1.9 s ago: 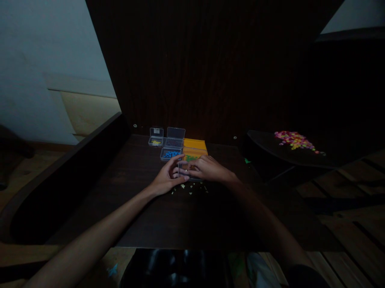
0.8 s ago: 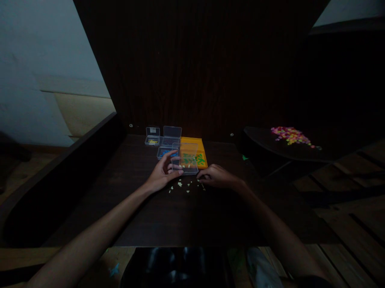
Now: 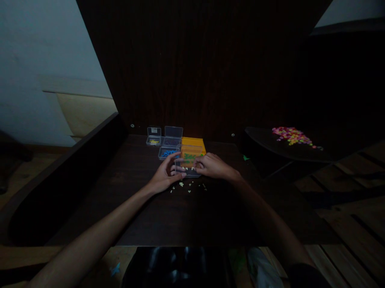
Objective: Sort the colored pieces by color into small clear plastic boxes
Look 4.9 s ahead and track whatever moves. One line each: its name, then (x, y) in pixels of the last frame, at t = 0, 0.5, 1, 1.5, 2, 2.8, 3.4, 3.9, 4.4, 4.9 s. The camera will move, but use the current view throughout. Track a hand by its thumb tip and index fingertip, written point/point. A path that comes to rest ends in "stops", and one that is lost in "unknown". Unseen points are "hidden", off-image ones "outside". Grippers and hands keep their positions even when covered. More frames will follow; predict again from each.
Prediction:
right hand: (196, 169)/(194, 168) (196, 167)/(193, 165) (196, 184)/(193, 182) (197, 183)/(193, 183) (200, 186)/(198, 184) (201, 186)/(201, 182) (201, 187)/(197, 184) (201, 186)/(199, 186) (200, 186)/(199, 185) (198, 185)/(199, 185)

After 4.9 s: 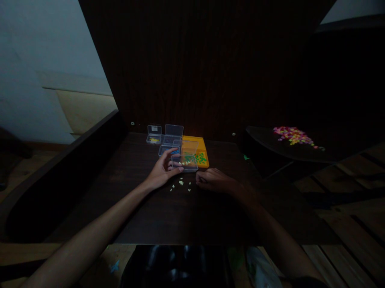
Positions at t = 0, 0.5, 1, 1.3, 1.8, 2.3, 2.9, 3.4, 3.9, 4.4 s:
small pale yellow piece: (197, 182) (203, 172) (193, 167) (192, 166) hidden hidden hidden hidden hidden hidden
small pale yellow piece: hidden (205, 183) (205, 183) (205, 183) (205, 183) (206, 184) hidden hidden (205, 183) (204, 171)
small pale yellow piece: (206, 188) (206, 188) (206, 188) (206, 188) (206, 188) (206, 188) (206, 187) (205, 186) (205, 184) (204, 171)
right hand: (198, 184)/(199, 184) (203, 174)/(203, 175) (195, 168)/(195, 169) (195, 169)/(194, 169) (207, 169)/(203, 168) (210, 188)/(205, 186) (208, 188)/(209, 187) (208, 187)/(208, 187) (208, 186)/(209, 187) (207, 174)/(207, 173)

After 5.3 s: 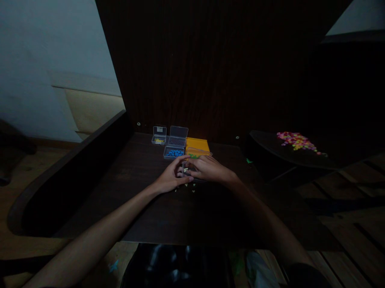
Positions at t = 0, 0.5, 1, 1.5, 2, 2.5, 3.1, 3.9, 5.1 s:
clear plastic box with hinged lid for pale pieces: (194, 170) (188, 163) (189, 164) (189, 164) (189, 164) (189, 164) (190, 164) (190, 165) (193, 169)
small pale yellow piece: (194, 191) (194, 191) (194, 191) (194, 191) (194, 191) (195, 189) (195, 189) (196, 187) (190, 171)
left hand: (194, 180)/(191, 158) (189, 171)/(182, 151) (189, 171)/(182, 151) (189, 171)/(183, 151) (189, 171)/(183, 152) (189, 171)/(184, 152) (190, 171)/(184, 152) (190, 172)/(184, 152) (193, 179)/(189, 155)
right hand: (188, 172)/(187, 167) (199, 184)/(197, 185) (196, 187)/(194, 188) (197, 189)/(193, 188) (195, 192)/(195, 189) (196, 193)/(195, 189) (198, 193)/(194, 188) (199, 190)/(197, 190) (191, 173)/(187, 173)

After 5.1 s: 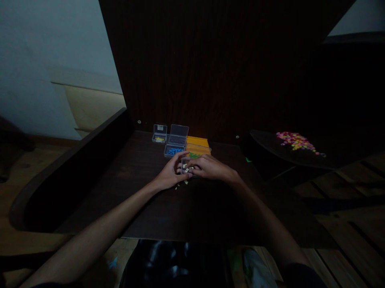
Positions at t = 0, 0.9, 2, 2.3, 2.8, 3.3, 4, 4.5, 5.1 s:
clear plastic box with hinged lid for pale pieces: (193, 167) (193, 167) (186, 160) stops
left hand: (193, 177)/(190, 154) (192, 176)/(189, 154) (188, 167)/(180, 148) stops
right hand: (191, 171)/(187, 171) (193, 168)/(187, 168) (191, 186)/(186, 183) (188, 185)/(186, 184) (186, 187)/(183, 186) (182, 188)/(178, 183) (179, 187)/(178, 186) (178, 190)/(176, 190) (181, 190)/(178, 189)

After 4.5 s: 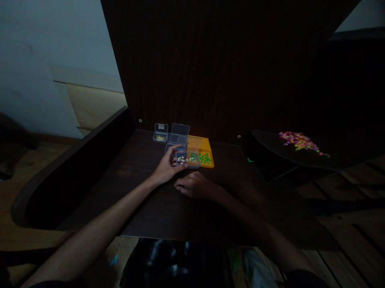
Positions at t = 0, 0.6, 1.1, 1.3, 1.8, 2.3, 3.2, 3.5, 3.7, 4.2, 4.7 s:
right hand: (179, 189)/(176, 189) (182, 189)/(178, 188) (181, 190)/(178, 188) (182, 188)/(179, 187) (181, 190)/(179, 189) (180, 191)/(180, 190) (188, 180)/(187, 179) (197, 169)/(195, 170) (202, 164)/(200, 165) (210, 158)/(209, 159) (210, 161)/(211, 160)

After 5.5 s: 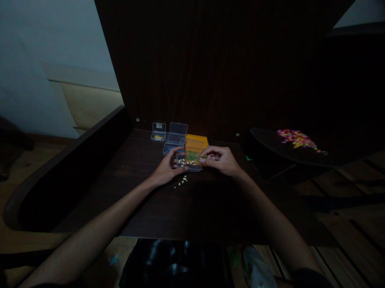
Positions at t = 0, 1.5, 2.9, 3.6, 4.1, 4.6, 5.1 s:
right hand: (200, 162)/(201, 159) (192, 165)/(190, 164) (192, 165)/(188, 165) (194, 167)/(192, 168) (199, 165)/(194, 166) (177, 191)/(176, 188) (176, 188)/(176, 189)

